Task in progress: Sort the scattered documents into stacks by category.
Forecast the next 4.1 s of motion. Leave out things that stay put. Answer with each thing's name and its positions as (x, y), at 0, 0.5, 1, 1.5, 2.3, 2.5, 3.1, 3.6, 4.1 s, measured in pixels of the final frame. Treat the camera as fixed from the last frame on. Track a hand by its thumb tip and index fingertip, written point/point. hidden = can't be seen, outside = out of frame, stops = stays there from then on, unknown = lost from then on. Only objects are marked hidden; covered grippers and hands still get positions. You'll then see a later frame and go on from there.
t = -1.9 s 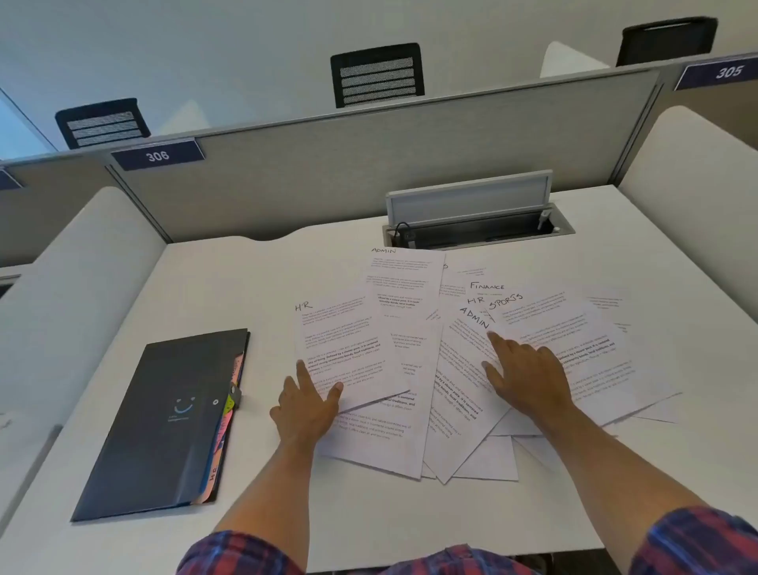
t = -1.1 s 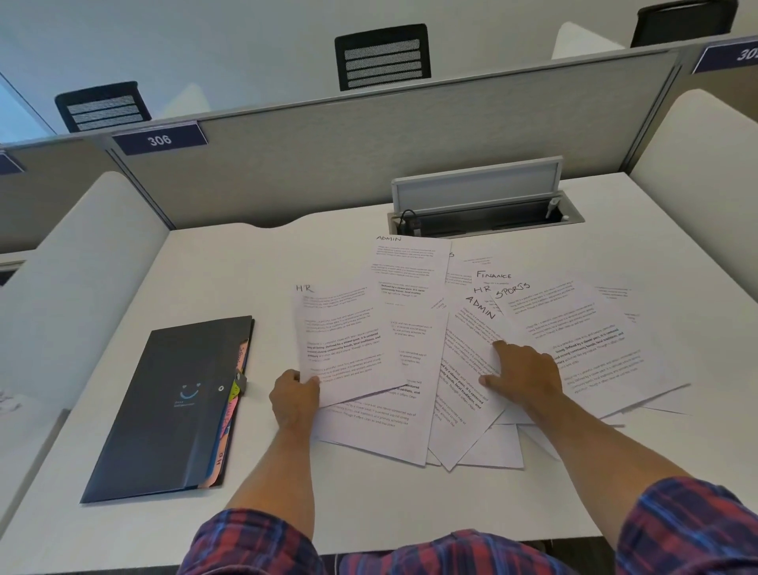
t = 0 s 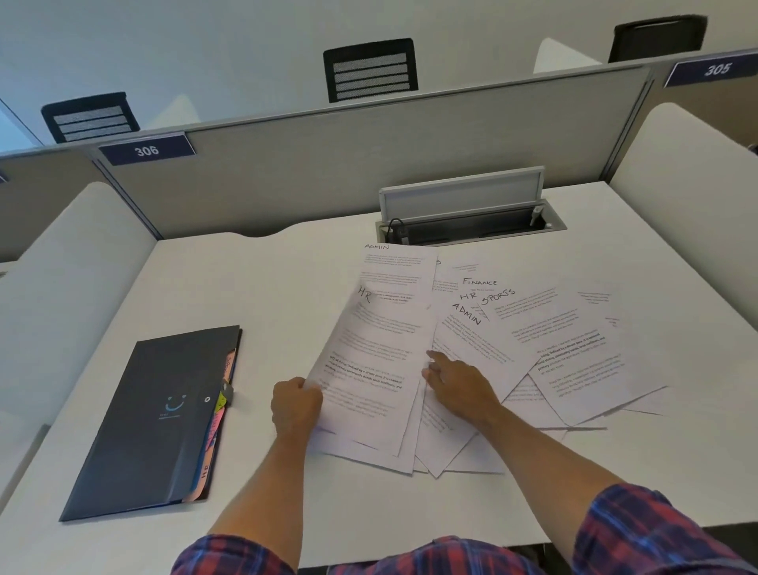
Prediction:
stack of HR sheets: (370, 368) (369, 366) (339, 340) (346, 328) (378, 363) (381, 372) (372, 361) (344, 341) (364, 352)
printed sheet marked HR: (385, 460) (371, 454) (353, 410) (363, 399) (374, 446) (374, 453) (373, 448) (359, 417) hidden
printed sheet marked ADMIN: (464, 379) (462, 378) (451, 383) (451, 383) (465, 379) (468, 380) (460, 374) (419, 382) (405, 395)
printed sheet marked SPORTS: (571, 350) (571, 350) (571, 350) (571, 350) (573, 347) (576, 341) (578, 341) (578, 341) (584, 334)
printed sheet marked HR: (470, 298) (470, 298) (470, 298) (470, 298) (470, 298) (470, 298) (470, 298) (470, 298) (539, 365)
left hand: (310, 396)/(310, 404) (315, 384)/(313, 392) (294, 375)/(281, 370) (312, 377)/(310, 372) (327, 400)/(331, 390) (334, 399)/(335, 392) (321, 397)/(324, 389) (295, 387)/(299, 384) (316, 391)/(320, 388)
right hand: (425, 369)/(429, 352) (429, 390)/(431, 354) (488, 373)/(528, 365) (489, 365)/(540, 375) (478, 379)/(542, 362) (481, 377)/(550, 361) (486, 357)/(488, 371) (452, 370)/(435, 341) (482, 369)/(513, 357)

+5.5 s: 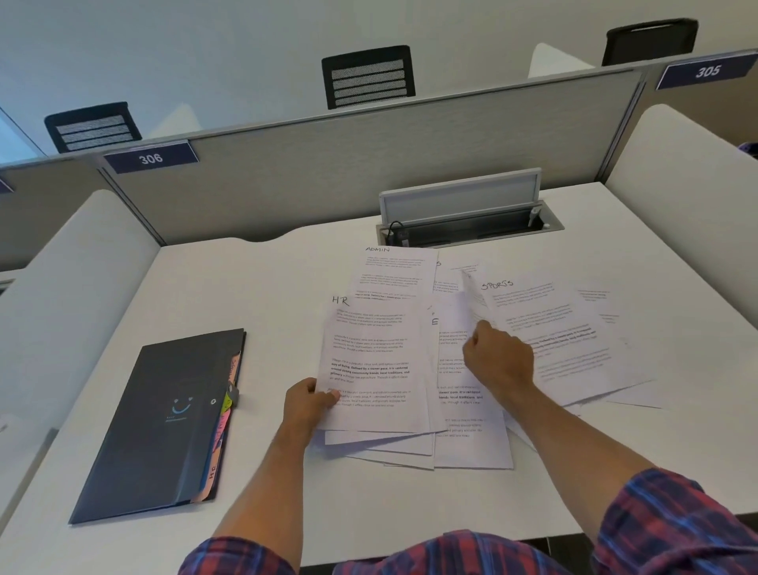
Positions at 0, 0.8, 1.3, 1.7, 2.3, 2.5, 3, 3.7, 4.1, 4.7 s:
stack of HR sheets: (375, 365) (360, 376) (365, 367) (314, 352) (319, 363) (308, 358) (301, 359) (356, 364) (376, 385) (379, 393)
printed sheet marked ADMIN: (411, 381) (411, 381) (411, 381) (411, 381) (388, 373) (383, 368) (374, 383) hidden hidden hidden
printed sheet marked SPORTS: (563, 339) (554, 340) (554, 340) (554, 340) (554, 340) (554, 340) (554, 340) (558, 334) (569, 334) (580, 330)
printed sheet marked HR: (491, 326) (403, 371) (375, 377) (319, 360) hidden hidden hidden hidden hidden hidden
printed sheet marked FINANCE: hidden hidden hidden hidden hidden (407, 305) (417, 360) (435, 362) stops
left hand: (337, 399)/(333, 392) (353, 352)/(364, 366) (325, 381)/(326, 373) (284, 382)/(288, 382) (290, 396)/(295, 394) (286, 394)/(291, 391) (286, 397)/(289, 390) (317, 378)/(324, 372) (330, 389)/(334, 388) (335, 392)/(336, 389)
right hand: (478, 339)/(483, 346) (378, 363)/(385, 373) (425, 374)/(425, 372) (429, 379)/(449, 371) (417, 383)/(425, 392) (414, 376)/(427, 390) (420, 367)/(434, 379) (497, 359)/(522, 341) (545, 350)/(544, 354) (515, 352)/(516, 345)

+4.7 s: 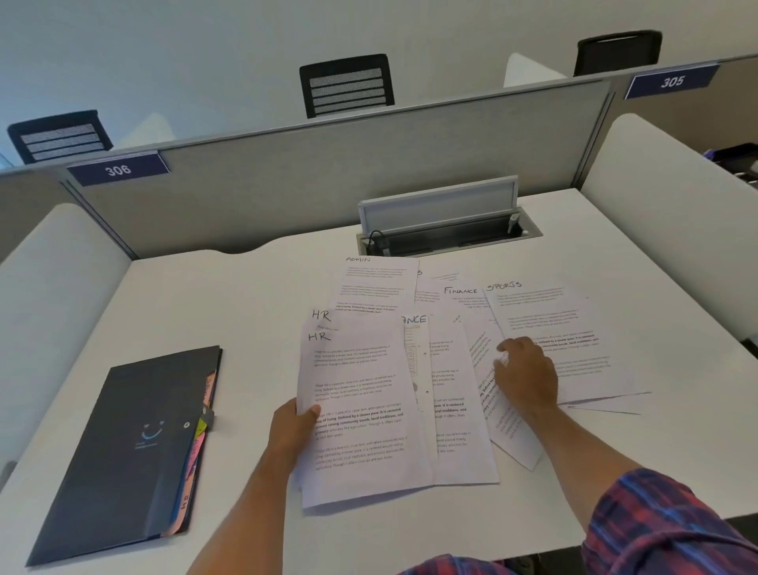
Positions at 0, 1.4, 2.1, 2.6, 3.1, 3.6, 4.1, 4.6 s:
stack of HR sheets: (361, 409) (473, 350) (445, 359) (482, 352) (474, 336) (432, 328) (373, 377) (336, 389)
printed sheet marked ADMIN: hidden (360, 392) (354, 396) (298, 393) (311, 401) (259, 385) stops
printed sheet marked FINANCE: (419, 373) (419, 373) (400, 453) (356, 380) (362, 378) (370, 422) hidden hidden
printed sheet marked ADMIN: (456, 403) (456, 403) (456, 403) (456, 403) (456, 403) (456, 403) (456, 403) (422, 406)
left hand: (316, 410)/(316, 407) (335, 414)/(291, 404) (324, 419)/(314, 413) (263, 429)/(262, 419) (287, 421)/(248, 399) (329, 346)/(337, 361) (339, 390)/(330, 376) (298, 404)/(293, 395)
right hand: (498, 363)/(498, 355) (497, 353)/(502, 349) (476, 355)/(477, 350) (508, 354)/(511, 354) (498, 342)/(504, 337) (456, 336)/(462, 332) (430, 356)/(434, 362) (451, 374)/(449, 363)

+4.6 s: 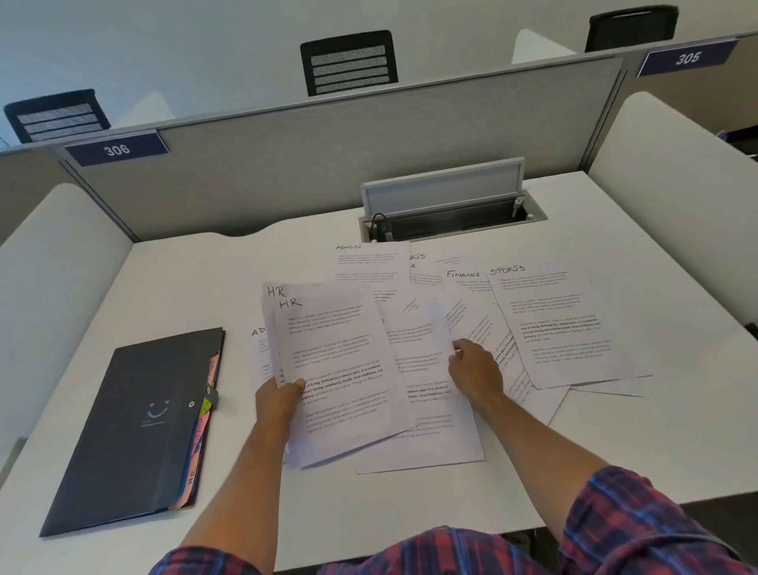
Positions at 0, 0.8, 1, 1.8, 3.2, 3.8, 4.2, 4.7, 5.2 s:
stack of HR sheets: (339, 370) (342, 376) (343, 376) (351, 377) (460, 335) (456, 334) (455, 333) (459, 329) (458, 323)
printed sheet marked ADMIN: (262, 362) (262, 362) (262, 362) (262, 362) (311, 369) (322, 366) (327, 398) (321, 388) (309, 380)
printed sheet marked FINANCE: hidden hidden hidden hidden (360, 364) (371, 372) (379, 382) (375, 385) (370, 377)
printed sheet marked ADMIN: (424, 385) (414, 398) (414, 409) (414, 409) (414, 409) (414, 409) (419, 435) (418, 425) (414, 435)
printed sheet marked ADMIN: (372, 272) (372, 272) (372, 272) (372, 272) (352, 250) (350, 247) (342, 261) (342, 265) (335, 280)
printed sheet marked HR: (464, 320) (452, 333) (450, 338) (369, 384) (464, 340) hidden hidden hidden hidden
left hand: (301, 385)/(296, 376) (300, 392)/(298, 380) (302, 392)/(300, 382) (331, 383)/(318, 375) (345, 314)/(323, 301) (339, 311)/(320, 308) (329, 334)/(306, 322) (315, 334)/(308, 325) (314, 316)/(310, 302)
right hand: (453, 356)/(451, 345) (428, 365)/(446, 347) (453, 355)/(455, 354) (409, 353)/(422, 328) (489, 330)/(499, 327) (491, 331)/(498, 335) (491, 330)/(498, 333) (494, 325)/(500, 328) (495, 320)/(502, 322)

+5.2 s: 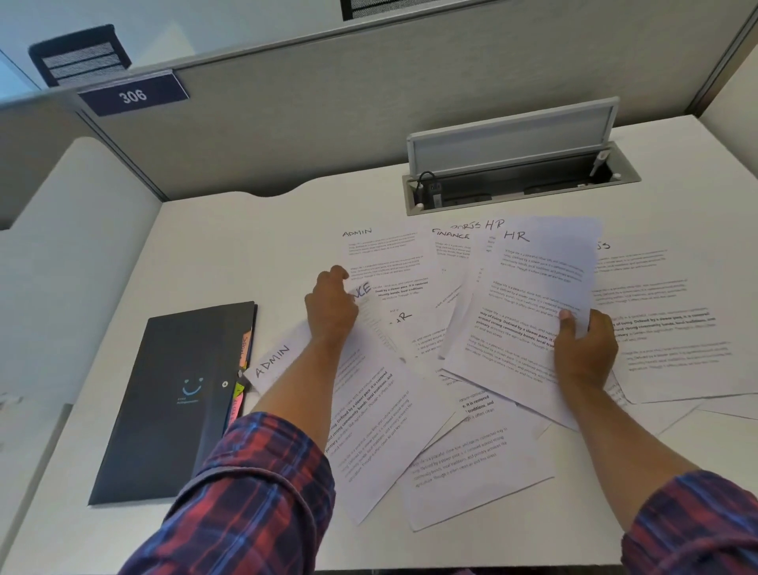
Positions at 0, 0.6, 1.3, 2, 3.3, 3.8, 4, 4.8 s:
stack of HR sheets: (521, 311) (467, 309) (380, 311) (387, 373) (389, 379) (395, 378) (390, 374) (431, 368)
printed sheet marked ADMIN: (355, 409) (290, 433) stops
printed sheet marked FINANCE: (415, 368) (403, 549) stops
printed sheet marked ADMIN: (387, 275) (382, 348) stops
printed sheet marked ADMIN: (592, 357) (592, 357) (580, 350) (581, 347) (588, 340) stops
printed sheet marked HR: hidden hidden (480, 318) (485, 332) (481, 250) (523, 230) (528, 220) (434, 355)
left hand: (353, 296)/(348, 279) (411, 318)/(388, 309) (335, 331)/(334, 328) (332, 370)/(334, 372) (352, 380)/(341, 374) (365, 380)/(345, 371) (358, 371)/(340, 364) (371, 359)/(391, 362)
right hand: (570, 312)/(577, 314) (500, 297)/(505, 292) (502, 344)/(510, 333) (487, 333)/(505, 317) (528, 219)/(528, 222) (604, 223)/(597, 225) (607, 220)/(600, 225) (481, 319)/(483, 308)

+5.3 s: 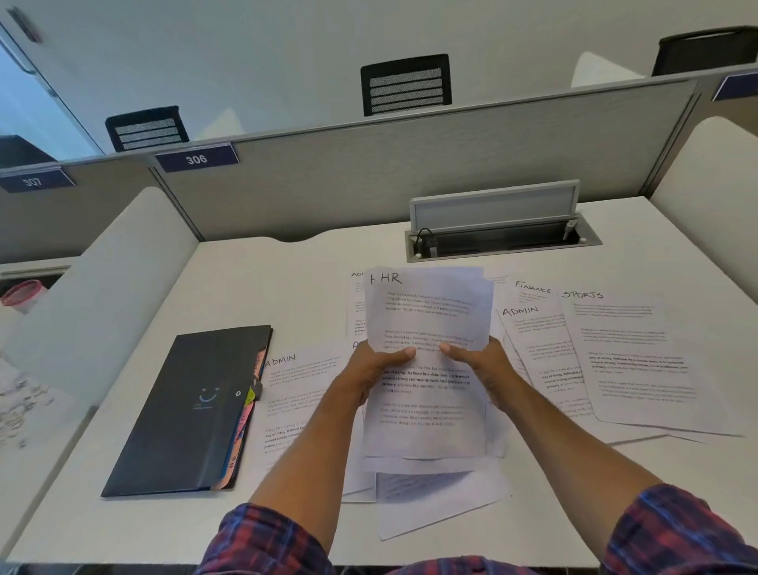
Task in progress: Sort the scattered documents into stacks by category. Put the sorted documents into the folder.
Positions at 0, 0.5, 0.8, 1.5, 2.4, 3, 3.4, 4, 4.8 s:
black expanding folder with smiley: (194, 409) (194, 409) (194, 409) (194, 409) (193, 409) (192, 407) (189, 404) (192, 394) (194, 401)
stack of HR sheets: (426, 365) (427, 281) (429, 324) (435, 328) (397, 368) stops
left hand: (418, 356)/(411, 342) (404, 299)/(395, 278) (405, 356)/(398, 341) (403, 361)/(402, 354) (259, 394)/(264, 388) (236, 425)/(221, 410) (218, 413)/(218, 399) (221, 417)/(206, 384) (237, 449)/(221, 397)
right hand: (440, 349)/(445, 334) (452, 289)/(458, 265) (454, 354)/(457, 336) (467, 349)/(467, 340) (419, 382)/(422, 368) (421, 387)/(426, 372) stops

